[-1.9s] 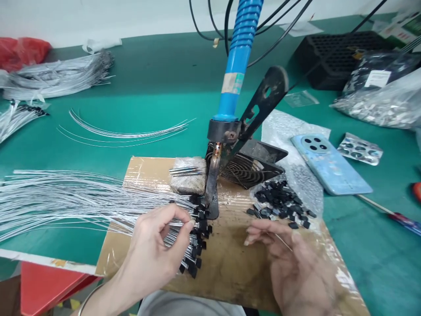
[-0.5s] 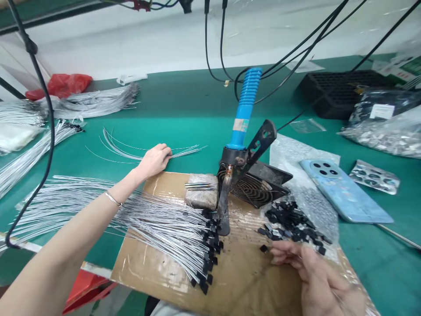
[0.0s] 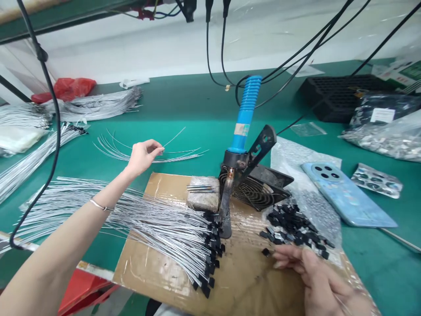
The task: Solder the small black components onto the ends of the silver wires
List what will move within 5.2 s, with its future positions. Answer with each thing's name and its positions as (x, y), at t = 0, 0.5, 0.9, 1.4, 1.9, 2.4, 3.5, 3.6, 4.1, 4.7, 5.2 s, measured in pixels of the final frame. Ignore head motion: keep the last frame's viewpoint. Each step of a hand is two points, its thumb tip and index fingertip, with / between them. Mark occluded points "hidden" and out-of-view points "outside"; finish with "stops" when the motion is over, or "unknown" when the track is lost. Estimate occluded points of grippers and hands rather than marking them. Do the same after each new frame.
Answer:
silver wire strands (first set): (150, 153) (151, 161) (151, 161) (147, 158) (137, 198) (145, 223) (154, 231) stops
thin solder wire: (337, 298) (336, 299) (335, 299) (334, 299) (280, 292) (269, 296) (257, 269) (272, 276) (262, 280) (263, 277) (264, 276)
left hand: (165, 149)/(163, 149) (173, 165)/(173, 157) (171, 161)/(171, 154) (165, 153)/(163, 154) (165, 224)/(156, 229) (177, 244)/(170, 251) (216, 251)/(215, 265) (216, 250)/(215, 262) (217, 248)/(215, 262) (215, 253)/(215, 268) (216, 250)/(216, 266)
right hand: (297, 248)/(278, 251) (295, 249)/(278, 252) (291, 248)/(276, 251) (290, 246)/(275, 250) (270, 259)/(256, 264) (222, 264)/(227, 283) (236, 252)/(232, 268) (248, 249)/(235, 257) (229, 259)/(222, 255) (232, 256)/(227, 265) (234, 256)/(225, 261)

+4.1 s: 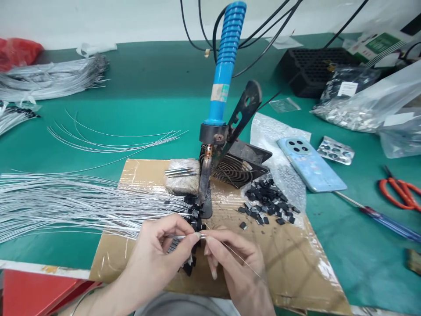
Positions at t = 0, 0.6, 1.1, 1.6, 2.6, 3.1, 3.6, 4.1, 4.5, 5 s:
small black component: (243, 226) (243, 226) (243, 226) (243, 226) (243, 226) (243, 226) (243, 226) (243, 226) (245, 224) (226, 225)
thin solder wire: (238, 256) (238, 253) (240, 253) (238, 254) (238, 257) (238, 251) (239, 258) (300, 263) (295, 267) (268, 252)
left hand: (196, 232)/(194, 246) (195, 237)/(194, 252) (195, 234)/(195, 249) (194, 231)/(196, 245) (194, 231)/(194, 243) (192, 234)/(193, 246) (195, 230)/(194, 243) (190, 229)/(192, 231) (189, 226)/(192, 232) (189, 225)/(192, 233)
right hand: (208, 241)/(201, 238) (210, 239)/(205, 247) (212, 239)/(203, 244) (208, 235)/(203, 243) (205, 236)/(201, 240) (209, 238)/(204, 244) (206, 236)/(199, 236) (251, 231)/(245, 220) (251, 227)/(250, 228) (225, 222)/(226, 225)

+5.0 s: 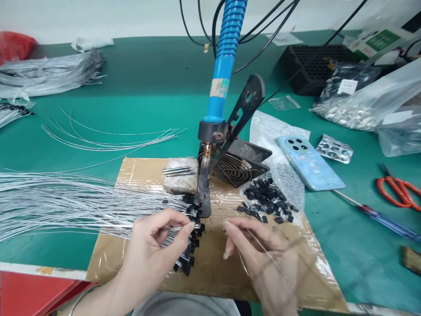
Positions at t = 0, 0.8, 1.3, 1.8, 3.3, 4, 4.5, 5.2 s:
silver wire strands (first set): (120, 224) (122, 220) (124, 219) (122, 217) (120, 210) stops
small black component: (224, 225) (199, 221) (199, 219) (197, 213) (195, 202) stops
thin solder wire: (266, 252) (243, 248) (254, 258) (243, 254) (242, 246) stops
left hand: (187, 225)/(190, 233) (193, 224)/(196, 235) (193, 220)/(194, 230) (192, 215)/(192, 224) (193, 204)/(196, 209) (192, 203)/(193, 210) stops
right hand: (223, 222)/(225, 225) (203, 219)/(202, 222) (236, 223)/(212, 208) (224, 228)/(225, 245) (213, 213)/(220, 231) (213, 210)/(218, 227) (214, 213)/(218, 229) (210, 215)/(216, 229)

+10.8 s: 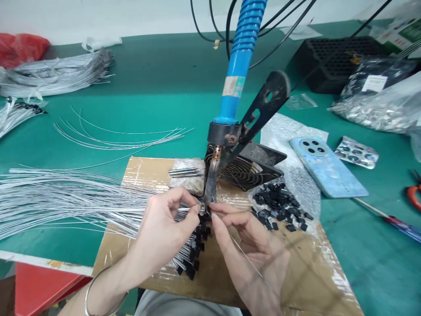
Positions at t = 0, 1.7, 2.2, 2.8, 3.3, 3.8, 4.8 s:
thin solder wire: (246, 256) (305, 234) (281, 245) (240, 264) (241, 260) (239, 272) (252, 260)
silver wire strands (second set): hidden (113, 127) (107, 126) (128, 216) (124, 216) (121, 216) (124, 220)
left hand: (198, 207)/(198, 214) (124, 121)/(127, 125) (116, 119)/(120, 125) (139, 222)/(133, 228) (143, 224)/(138, 232) (181, 243)/(185, 236) (191, 243)/(190, 256)
right hand: (215, 220)/(217, 231) (328, 220)/(299, 224) unknown

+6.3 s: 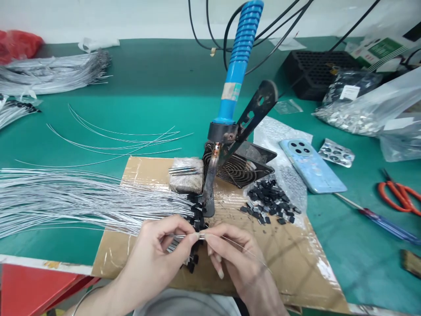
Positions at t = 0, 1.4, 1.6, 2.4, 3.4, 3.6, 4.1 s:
thin solder wire: (237, 245) (240, 250) (240, 249) (244, 256) (244, 255) (244, 255) (291, 255)
left hand: (194, 234)/(196, 247) (195, 228)/(198, 239) (194, 225)/(197, 237) (195, 227)/(197, 240) (195, 226)/(199, 237) (194, 225)/(197, 236) (188, 221)/(188, 224)
right hand: (208, 235)/(202, 239) (210, 229)/(203, 230) (213, 229)/(202, 224) (208, 232)/(203, 233) (210, 231)/(203, 231) (225, 228)/(206, 229) (252, 217)/(250, 213)

